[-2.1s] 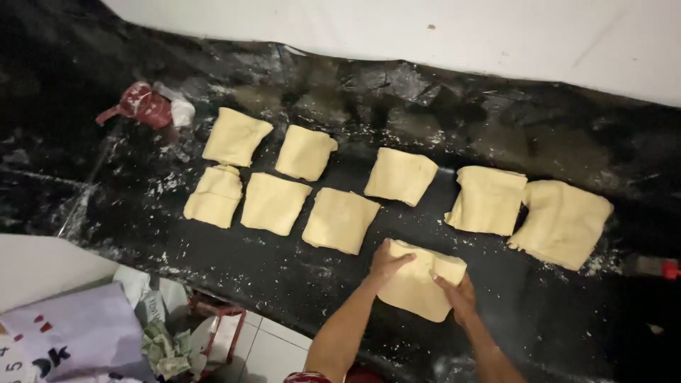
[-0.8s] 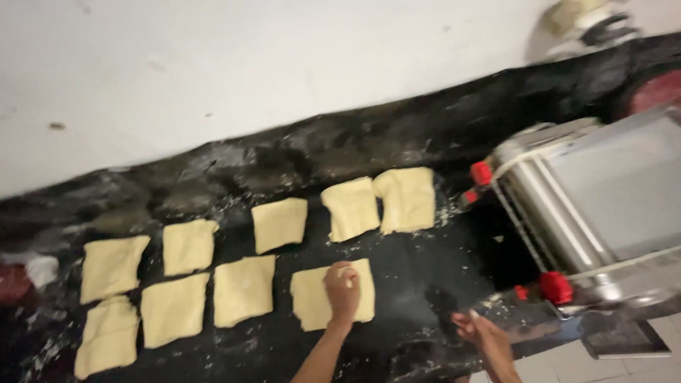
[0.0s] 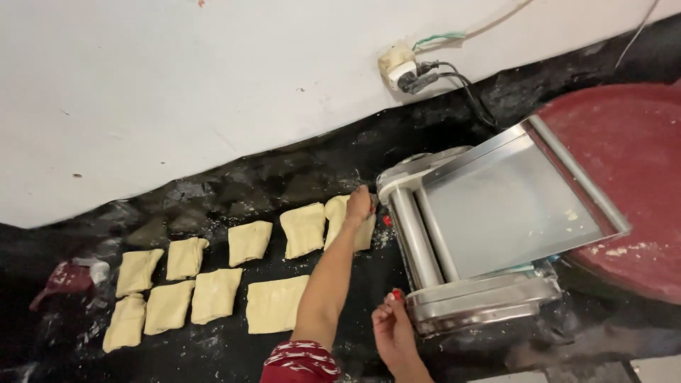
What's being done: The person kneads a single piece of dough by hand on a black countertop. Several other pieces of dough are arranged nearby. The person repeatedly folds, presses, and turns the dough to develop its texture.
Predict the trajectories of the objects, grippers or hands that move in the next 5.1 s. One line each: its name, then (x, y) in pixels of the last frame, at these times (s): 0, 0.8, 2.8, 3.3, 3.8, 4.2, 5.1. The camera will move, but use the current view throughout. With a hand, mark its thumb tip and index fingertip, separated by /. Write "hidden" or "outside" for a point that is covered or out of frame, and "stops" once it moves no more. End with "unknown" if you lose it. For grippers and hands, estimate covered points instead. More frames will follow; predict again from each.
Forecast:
folded pale yellow dough piece: (279, 304) (279, 304) (279, 304) (282, 297) (295, 301) (288, 300) (319, 338)
left hand: (363, 191)/(368, 198) (392, 293)/(400, 294) (366, 245)/(360, 245) (279, 310)/(248, 310) (269, 285)/(246, 287) (253, 290)/(258, 286) (280, 347)/(292, 327)
right hand: (389, 297)/(396, 294) (488, 331)/(483, 328) unknown

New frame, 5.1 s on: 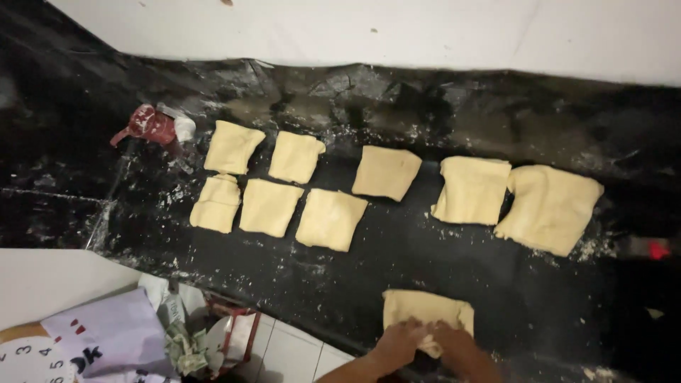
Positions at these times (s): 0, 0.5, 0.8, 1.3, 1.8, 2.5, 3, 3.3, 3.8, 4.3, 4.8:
folded pale yellow dough piece: (428, 317) (437, 310) (438, 304) (442, 307) (437, 301) (424, 295) (438, 275) (441, 253) (440, 275) (435, 284) (434, 267)
left hand: (418, 339)/(437, 322) (428, 341)/(436, 300) (437, 338)/(438, 287) (433, 296)/(420, 302) (423, 307)/(421, 288) (417, 328)/(421, 282) (434, 289)/(425, 258) (435, 277)/(423, 248) (431, 296)/(434, 265) (423, 312)/(422, 277) (417, 287)/(423, 257)
right hand: (435, 348)/(426, 325) (460, 314)/(453, 307) (431, 335)/(446, 293) (451, 290)/(459, 307) (437, 313)/(448, 296) (444, 304)/(466, 284) (441, 292)/(458, 264) (446, 281)/(463, 258) (453, 297)/(464, 266) (446, 318)/(451, 279) (450, 293)/(453, 266)

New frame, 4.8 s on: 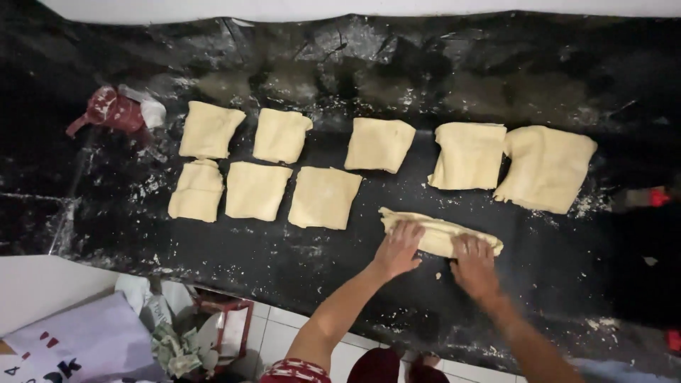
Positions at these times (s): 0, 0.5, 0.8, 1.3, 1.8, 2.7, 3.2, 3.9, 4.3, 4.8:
folded pale yellow dough piece: (441, 236) (438, 267) (435, 268) (436, 253) (429, 261) (443, 247) (444, 221) (449, 251) (448, 245) (446, 259)
left hand: (419, 261)/(423, 229) (435, 236)/(426, 223) (430, 256)/(421, 247) (429, 224)/(416, 239) (465, 252)/(460, 258) (431, 236)/(431, 220) (437, 187)/(433, 203) (442, 259)/(431, 226) (436, 232)/(425, 223) (433, 236)/(420, 248)
right hand: (450, 264)/(453, 237) (464, 257)/(466, 245) (448, 266)/(455, 258) (452, 228)/(460, 243) (461, 265)/(462, 273) (460, 231)/(466, 236) (451, 219)/(466, 208) (463, 236)/(469, 235) (457, 235)/(467, 230) (451, 238)/(462, 246)

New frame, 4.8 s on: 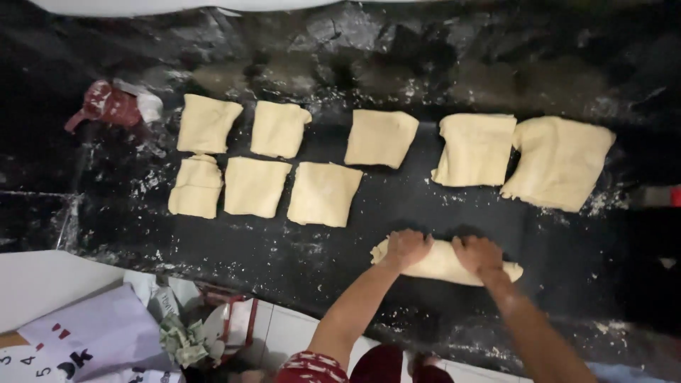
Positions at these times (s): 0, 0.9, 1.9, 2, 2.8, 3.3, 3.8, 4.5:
folded pale yellow dough piece: (444, 262) (442, 283) (433, 283) (433, 277) (431, 252) (431, 266) (430, 261) (433, 254)
left hand: (431, 238)/(417, 250) (411, 283)/(419, 265) (416, 273)/(415, 253) (412, 255)/(411, 244) (405, 226)/(397, 233) (417, 253)/(405, 240) (416, 232)/(410, 247) (449, 251)/(440, 230)
right hand: (450, 240)/(461, 247) (465, 296)/(464, 271) (453, 284)/(449, 261) (452, 269)/(450, 252) (466, 235)/(472, 244) (451, 261)/(461, 242) (444, 233)/(452, 251) (454, 256)/(462, 240)

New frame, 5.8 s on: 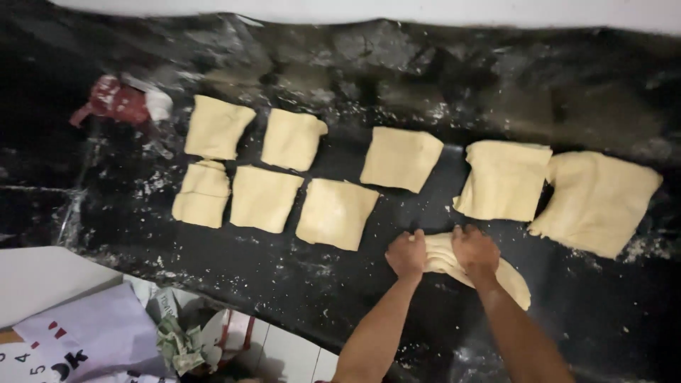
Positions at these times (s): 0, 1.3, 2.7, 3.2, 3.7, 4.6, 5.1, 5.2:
folded pale yellow dough piece: (455, 262) (456, 288) (448, 275) (445, 271) (437, 264) (445, 291) (445, 282) (445, 282)
left hand: (417, 231)/(414, 244) (473, 328)/(464, 278) (462, 260)/(449, 259) (423, 267)/(413, 247) (416, 237)/(407, 248) (435, 256)/(431, 261) (439, 228)/(432, 235) (441, 224)/(434, 230)
right hand: (457, 227)/(464, 236) (466, 281)/(477, 269) (473, 257)/(473, 263) (470, 255)/(475, 253) (436, 243)/(445, 248) (468, 290)/(463, 282) (458, 248)/(458, 251) (457, 243)/(459, 252)

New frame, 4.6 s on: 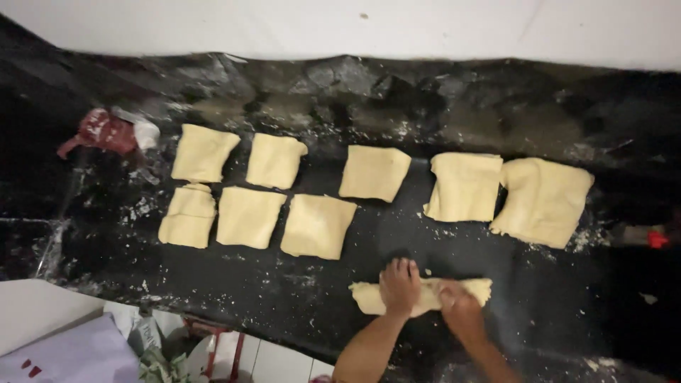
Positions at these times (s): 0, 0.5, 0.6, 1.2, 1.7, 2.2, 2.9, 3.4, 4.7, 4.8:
folded pale yellow dough piece: (424, 295) (423, 287) (423, 287) (434, 282) (434, 283) (445, 309) (429, 302) (437, 293) (436, 277) (437, 281)
left hand: (411, 263)/(409, 268) (414, 237)/(408, 245) (415, 234)/(410, 241) (433, 265)/(425, 264) (422, 261)/(421, 275) (423, 280)/(433, 284) (421, 292)/(410, 280) (419, 265)/(421, 275) (417, 268)/(409, 262) (413, 270)/(410, 266)
right hand: (444, 292)/(439, 285) (433, 256)/(434, 259) (432, 251)/(435, 260) (442, 254)/(444, 258) (452, 265)/(456, 264) (470, 336)/(460, 305) (426, 293)/(419, 279) (461, 263)/(460, 266) (466, 234)/(459, 241) (466, 238)/(454, 242)

